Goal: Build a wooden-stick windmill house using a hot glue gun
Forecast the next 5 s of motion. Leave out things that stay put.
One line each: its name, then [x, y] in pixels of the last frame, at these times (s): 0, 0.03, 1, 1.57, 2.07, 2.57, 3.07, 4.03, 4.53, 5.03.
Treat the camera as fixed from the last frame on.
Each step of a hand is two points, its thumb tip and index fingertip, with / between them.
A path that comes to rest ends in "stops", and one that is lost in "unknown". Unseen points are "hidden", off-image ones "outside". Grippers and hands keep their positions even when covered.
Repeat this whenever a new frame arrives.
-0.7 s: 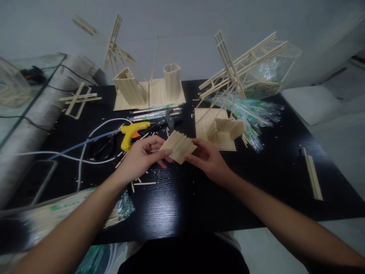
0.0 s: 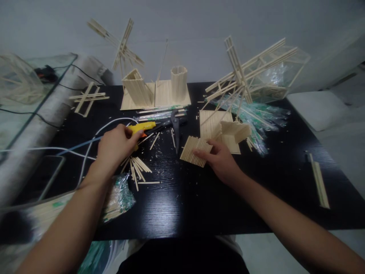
flat panel of glued wooden sticks: [196, 151] [195, 151] [196, 151] [197, 150] [198, 149] [198, 148] [198, 149] [195, 154] [192, 165] [194, 160]
yellow hot glue gun: [139, 129] [138, 129] [140, 129] [138, 123] [152, 131] [156, 141] [158, 142] [156, 138] [149, 126] [138, 125]
left hand: [143, 132]/[132, 138] [143, 132]/[132, 139] [137, 122]/[136, 136] [141, 129]/[132, 138] [154, 143]/[151, 150] [153, 145]/[152, 160] [154, 147]/[151, 163] [153, 143]/[146, 159] [151, 132]/[148, 146] [143, 132]/[136, 139]
right hand: [193, 151]/[195, 145] [193, 151]/[196, 145] [193, 151]/[197, 146] [195, 150]/[198, 143] [196, 148]/[199, 138] [196, 146]/[199, 138] [196, 147]/[199, 138] [193, 153]/[194, 143] [190, 163]/[188, 150] [191, 159]/[190, 147]

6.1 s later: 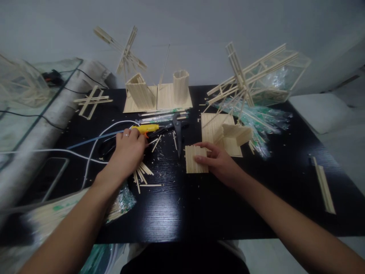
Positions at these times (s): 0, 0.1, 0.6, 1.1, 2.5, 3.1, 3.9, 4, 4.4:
short wooden stick: hidden hidden [169, 155] [173, 158] [178, 160] [178, 161] hidden hidden hidden
left hand: [145, 142]/[143, 142] [148, 140]/[147, 142] [170, 155]/[168, 155] [176, 156]/[176, 152] [181, 160]/[183, 149] [181, 160]/[184, 150] [179, 156]/[180, 150] [179, 157]/[181, 152] [179, 161]/[181, 158]
right hand: [194, 158]/[194, 147] [195, 157]/[194, 146] [194, 156]/[197, 144] [193, 157]/[195, 145] [190, 161]/[191, 147] [189, 161]/[190, 148] [195, 154]/[198, 145] [193, 156]/[196, 151] [189, 161]/[191, 157]

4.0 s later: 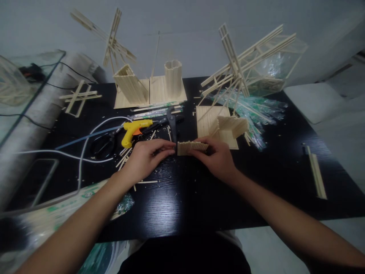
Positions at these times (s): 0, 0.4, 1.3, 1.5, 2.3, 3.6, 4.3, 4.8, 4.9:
flat panel of glued wooden sticks: [191, 148] [190, 152] [191, 154] [192, 154] [191, 153] [193, 151] [191, 154] stops
left hand: [174, 152]/[176, 147] [174, 156]/[177, 153] [176, 156]/[177, 157] [176, 157]/[177, 157] [176, 155]/[176, 157] [166, 139]/[163, 141] [162, 140]/[161, 152] [176, 153]/[177, 155] [179, 158]/[178, 156]
right hand: [189, 150]/[191, 145] [185, 156]/[186, 152] [181, 156]/[184, 155] [181, 156]/[184, 155] [181, 155]/[184, 154] [188, 150]/[191, 145] [185, 156]/[189, 150] [184, 159]/[188, 154] [184, 157]/[188, 153]

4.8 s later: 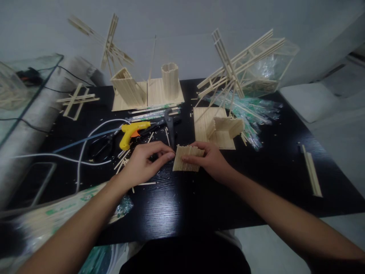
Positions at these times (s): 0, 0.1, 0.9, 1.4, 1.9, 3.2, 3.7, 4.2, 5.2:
flat panel of glued wooden sticks: [188, 158] [188, 158] [189, 155] [189, 155] [190, 165] [190, 166] [190, 165] [192, 162] [197, 158]
left hand: [174, 154]/[174, 156] [176, 159]/[176, 157] [178, 164]/[176, 164] [178, 163]/[173, 166] [180, 169]/[174, 173] [179, 170]/[174, 173] [179, 169]/[176, 171] [180, 167]/[178, 165] [143, 128]/[139, 143]
right hand: [181, 160]/[186, 155] [181, 159]/[186, 154] [181, 157]/[188, 155] [181, 157]/[187, 155] [181, 157]/[182, 155] [178, 161]/[180, 161] [179, 161]/[182, 159] [183, 155]/[185, 154] [190, 144]/[192, 147]

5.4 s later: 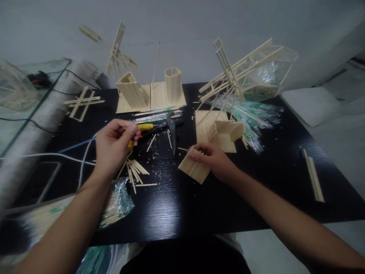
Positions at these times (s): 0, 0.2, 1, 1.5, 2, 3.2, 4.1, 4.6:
flat panel of glued wooden sticks: [195, 165] [193, 164] [191, 160] [230, 138] [228, 135] [227, 137] [216, 148] [215, 148]
yellow hot glue gun: [139, 129] [139, 129] [135, 131] [128, 121] [132, 121] [139, 123] [143, 127] [150, 128]
wooden-stick windmill house with partial walls on a base: [219, 121] [219, 121] [219, 121] [219, 121] [219, 121] [219, 121] [211, 124] [209, 123]
left hand: [140, 126]/[135, 129] [138, 128]/[135, 126] [139, 135]/[130, 143] [131, 129]/[127, 138] [133, 130]/[128, 138] [138, 134]/[133, 138] [146, 140]/[139, 138] [154, 142]/[153, 143]
right hand: [187, 155]/[188, 154] [189, 160]/[187, 152] [187, 159]/[188, 149] [227, 139]/[227, 134] [226, 133]/[230, 132] [225, 138]/[230, 119] [216, 146]/[221, 147] [214, 147]/[220, 149]

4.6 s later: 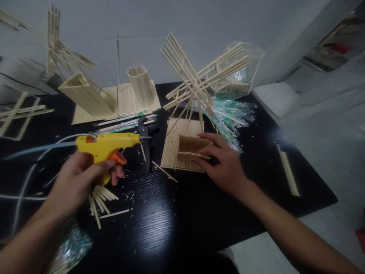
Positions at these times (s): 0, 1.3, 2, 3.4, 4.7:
flat panel of glued wooden sticks: [193, 158] [195, 158] [196, 156] [187, 164] [182, 174]
yellow hot glue gun: [105, 146] [118, 154] [128, 162] [125, 158] [120, 155]
left hand: [117, 161]/[118, 162] [120, 158]/[135, 168] [130, 166]/[134, 181] [128, 161]/[129, 179] [125, 158]/[123, 177]
right hand: [192, 157]/[198, 158] [196, 163]/[195, 153] [197, 163]/[196, 154] [189, 172]/[188, 160] [183, 184]/[182, 170]

